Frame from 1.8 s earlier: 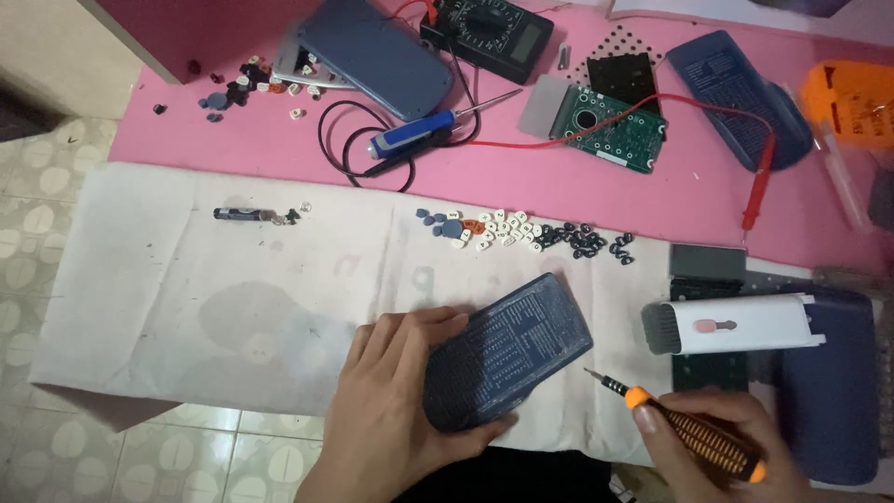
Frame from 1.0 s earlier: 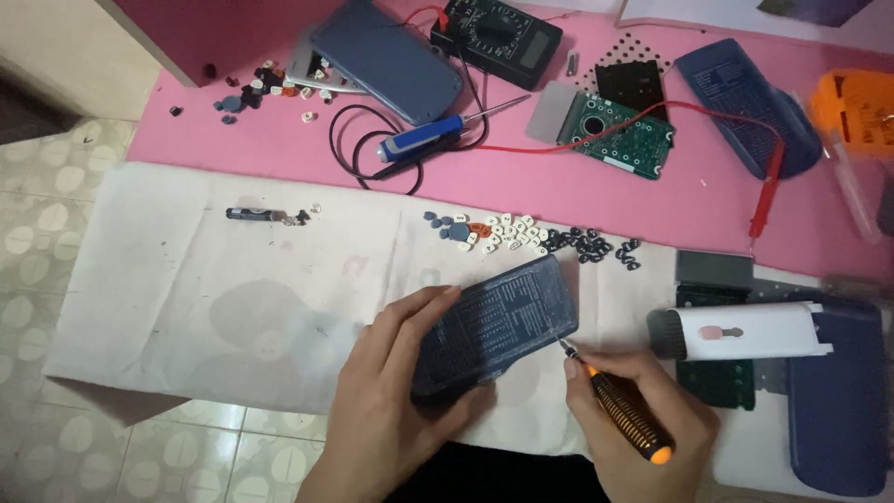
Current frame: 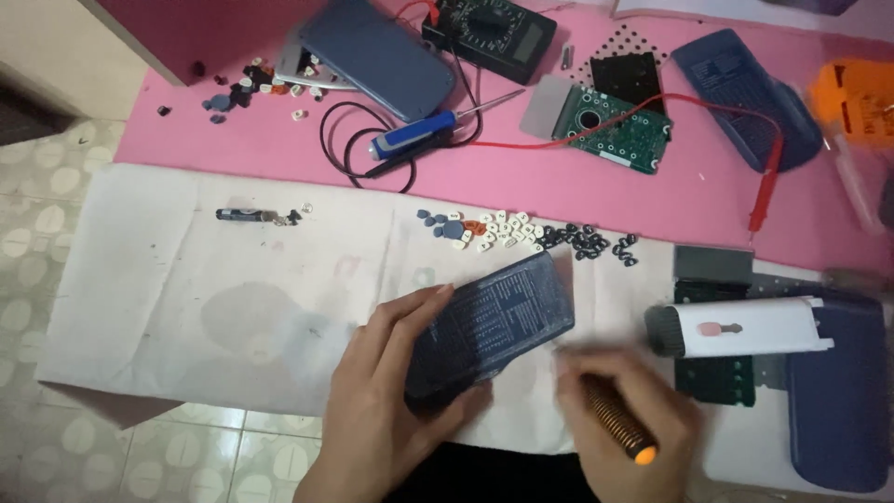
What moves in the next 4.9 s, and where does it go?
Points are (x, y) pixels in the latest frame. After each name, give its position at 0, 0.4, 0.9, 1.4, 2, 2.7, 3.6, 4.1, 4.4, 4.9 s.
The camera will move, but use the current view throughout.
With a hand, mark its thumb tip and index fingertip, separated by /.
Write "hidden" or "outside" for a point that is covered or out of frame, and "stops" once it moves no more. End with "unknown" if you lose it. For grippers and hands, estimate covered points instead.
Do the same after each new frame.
orange and black screwdriver: (609, 407) (592, 413) (601, 407) (609, 407) (610, 408) (612, 398) (554, 434) (551, 439) (557, 432) (545, 438)
right hand: (554, 373)/(567, 375) (550, 374)/(557, 370) (553, 371)/(560, 367) (557, 364)/(561, 366) (558, 364)/(569, 363) (560, 362)/(565, 364) (524, 387)/(514, 388) (523, 388)/(519, 386) (512, 387)/(514, 375) (520, 392)/(509, 390)

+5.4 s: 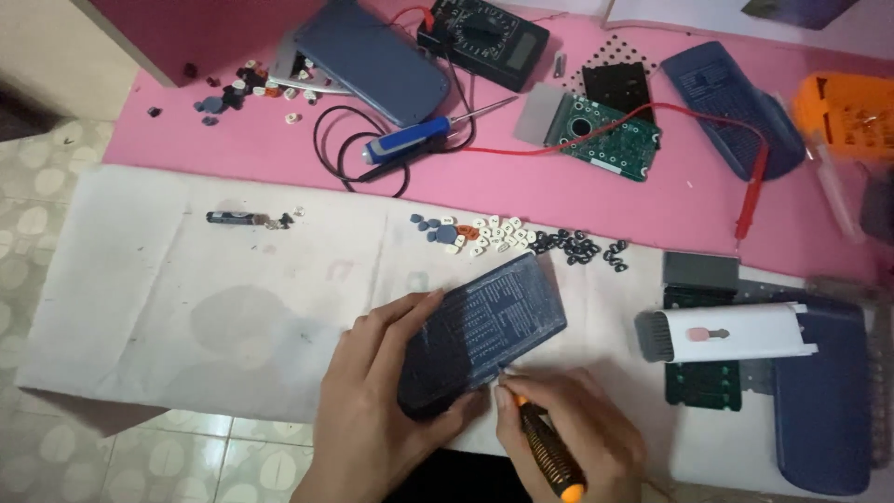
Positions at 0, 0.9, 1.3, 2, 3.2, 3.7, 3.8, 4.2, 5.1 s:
orange and black screwdriver: (543, 440) (597, 400) (566, 425) (622, 378) (615, 395) (608, 395) (617, 390) (612, 392) (602, 398)
right hand: (521, 391)/(520, 383) (543, 374)/(545, 367) (538, 378)/(539, 371) (575, 340)/(567, 363) (570, 345)/(566, 367) (570, 345)/(568, 362) (569, 345)/(567, 361) (565, 348)/(562, 363) (562, 353)/(557, 378)

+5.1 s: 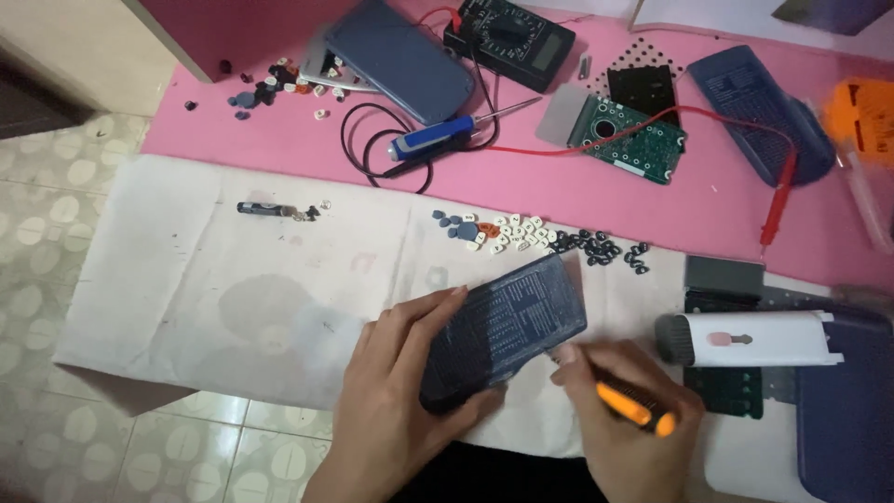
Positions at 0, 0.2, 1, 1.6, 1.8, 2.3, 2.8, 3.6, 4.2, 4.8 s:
scratched dark blue calculator cover: (500, 330) (501, 328) (501, 337) (499, 340) (495, 334) (486, 334) (483, 337) (486, 336) (499, 345) (498, 355)
orange and black screwdriver: (617, 394) (613, 400) (668, 366) (600, 379) stops
white cleaning brush with gray bristles: (747, 338) (747, 338) (747, 338) (747, 338) (791, 351) (661, 405) (594, 396) (646, 360) (827, 379) (807, 362)
left hand: (496, 390)/(462, 293) (494, 388)/(462, 292) (502, 402)/(448, 283) (500, 398)/(457, 294) (498, 395)/(458, 295) (488, 394)/(447, 297) (484, 395)/(445, 292) (487, 395)/(452, 295) (486, 408)/(446, 305) (485, 416)/(444, 318)
right hand: (578, 348)/(573, 372) (563, 351)/(564, 370) (668, 357)/(648, 329) (782, 394)/(805, 303) (802, 390)/(817, 320) (675, 386)/(729, 364) (594, 356)/(617, 340) (638, 342)/(661, 331) (883, 379)/(862, 395) (771, 393)/(778, 371)

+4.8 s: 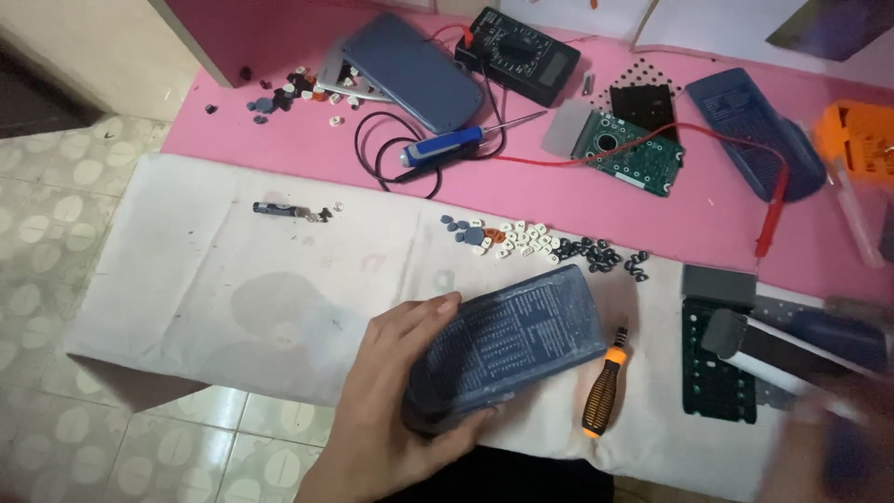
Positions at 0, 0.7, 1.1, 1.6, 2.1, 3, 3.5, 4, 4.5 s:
scratched dark blue calculator cover: (504, 347) (496, 357) (513, 344) (538, 345) (545, 353) (510, 325) (496, 325) (500, 325) (504, 322)
orange and black screwdriver: (608, 380) (631, 391) (729, 411) (699, 414) (648, 404) (676, 407) (668, 378) (640, 368) (611, 360)
left hand: (490, 405)/(454, 310) (448, 291)/(404, 348) (476, 397)/(451, 288) (510, 423)/(477, 303) (509, 421)/(481, 311) (534, 372)/(527, 280) (533, 363)/(514, 280) stops
right hand: (762, 394)/(769, 373) (638, 419)/(633, 399) (719, 409)/(786, 413) (692, 419)/(699, 404) (618, 389)/(633, 374) (681, 370)/(675, 384) (711, 370)/(670, 324) (603, 326)/(579, 316) (570, 319)/(586, 353)

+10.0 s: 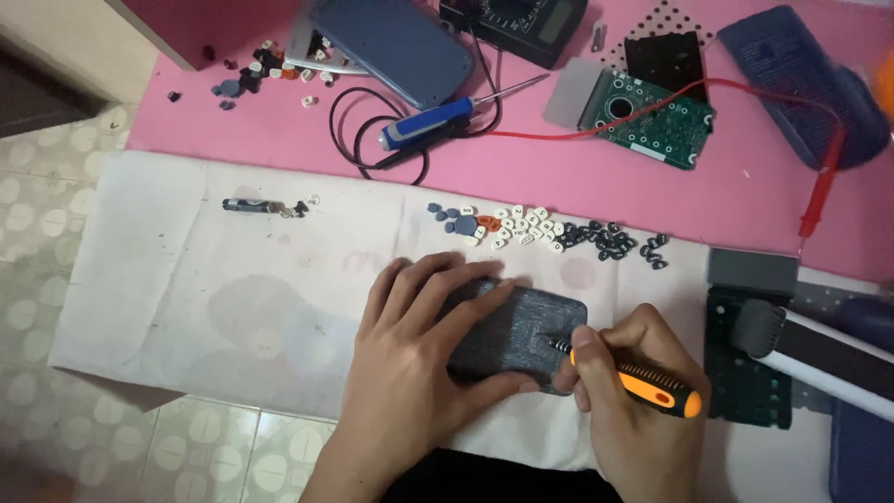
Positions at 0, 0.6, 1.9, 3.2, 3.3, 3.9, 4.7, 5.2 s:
scratched dark blue calculator cover: (507, 334) (507, 333) (507, 332) (506, 337) (507, 337) (505, 340) (507, 339) (519, 352)
orange and black screwdriver: (627, 376) (625, 375) (628, 373) (646, 379) (650, 379) (642, 379) (649, 380) (689, 458)
left hand: (541, 376)/(516, 282) (542, 376)/(515, 283) (541, 374)/(513, 281) (542, 381)/(520, 281) (541, 377)/(519, 282) (539, 378)/(514, 282) (541, 383)/(518, 282) (513, 416)/(477, 284)
right hand: (584, 326)/(604, 368) (581, 326)/(604, 370) (583, 326)/(604, 367) (596, 325)/(605, 342) (596, 326)/(600, 341) (589, 326)/(591, 339) (598, 330)/(600, 339) (666, 440)/(675, 414)

